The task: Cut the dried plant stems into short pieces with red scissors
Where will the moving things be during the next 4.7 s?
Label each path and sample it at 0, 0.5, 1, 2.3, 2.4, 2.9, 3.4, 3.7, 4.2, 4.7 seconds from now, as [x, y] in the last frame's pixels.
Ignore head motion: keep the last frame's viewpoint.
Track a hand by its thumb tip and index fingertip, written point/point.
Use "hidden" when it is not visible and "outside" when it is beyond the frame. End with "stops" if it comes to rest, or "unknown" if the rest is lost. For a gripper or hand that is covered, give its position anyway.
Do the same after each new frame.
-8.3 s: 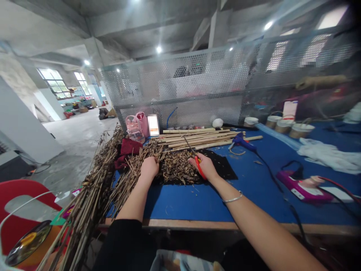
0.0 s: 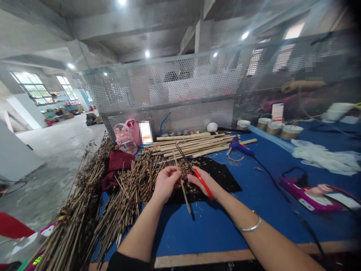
red-handled scissors: [195, 172] [195, 178] [194, 178] [194, 180] [193, 180] [191, 182] stops
dried plant stem: [183, 188] [192, 195] [192, 194] [186, 199] [186, 200] [184, 204] stops
left hand: [183, 171]/[181, 170] [190, 180]/[186, 173] [190, 179]/[185, 173] [188, 182]/[189, 180] [187, 184]/[189, 182] [185, 186]/[185, 184] [185, 185]/[183, 180] [185, 185]/[184, 178] stops
right hand: [185, 178]/[190, 179] [184, 184]/[189, 179] [183, 182]/[190, 182] [186, 180]/[192, 182] [185, 182]/[192, 183] [182, 183]/[191, 185] [183, 186]/[190, 179] [182, 187]/[190, 179] [181, 185]/[190, 184] [181, 189]/[187, 180]

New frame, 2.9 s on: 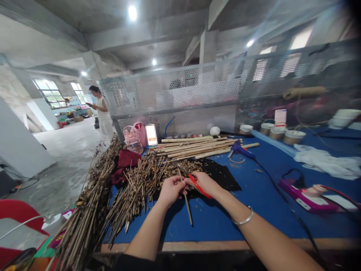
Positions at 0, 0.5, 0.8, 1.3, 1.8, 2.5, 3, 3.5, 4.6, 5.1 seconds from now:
left hand: [187, 181]/[188, 181] [187, 181]/[185, 177] [188, 181]/[186, 176] [188, 179]/[186, 176] [187, 179]/[187, 175] stops

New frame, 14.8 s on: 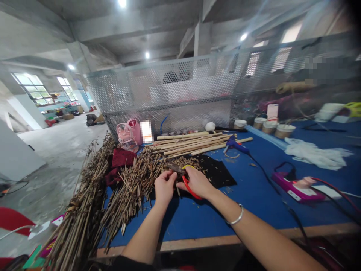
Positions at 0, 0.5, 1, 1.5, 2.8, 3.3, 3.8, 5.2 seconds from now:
left hand: [177, 173]/[176, 174] [176, 173]/[177, 174] [175, 172]/[175, 170] [175, 172]/[178, 175] [180, 175]/[183, 180] [180, 174]/[184, 175] [179, 174]/[180, 177] [178, 174]/[180, 178]

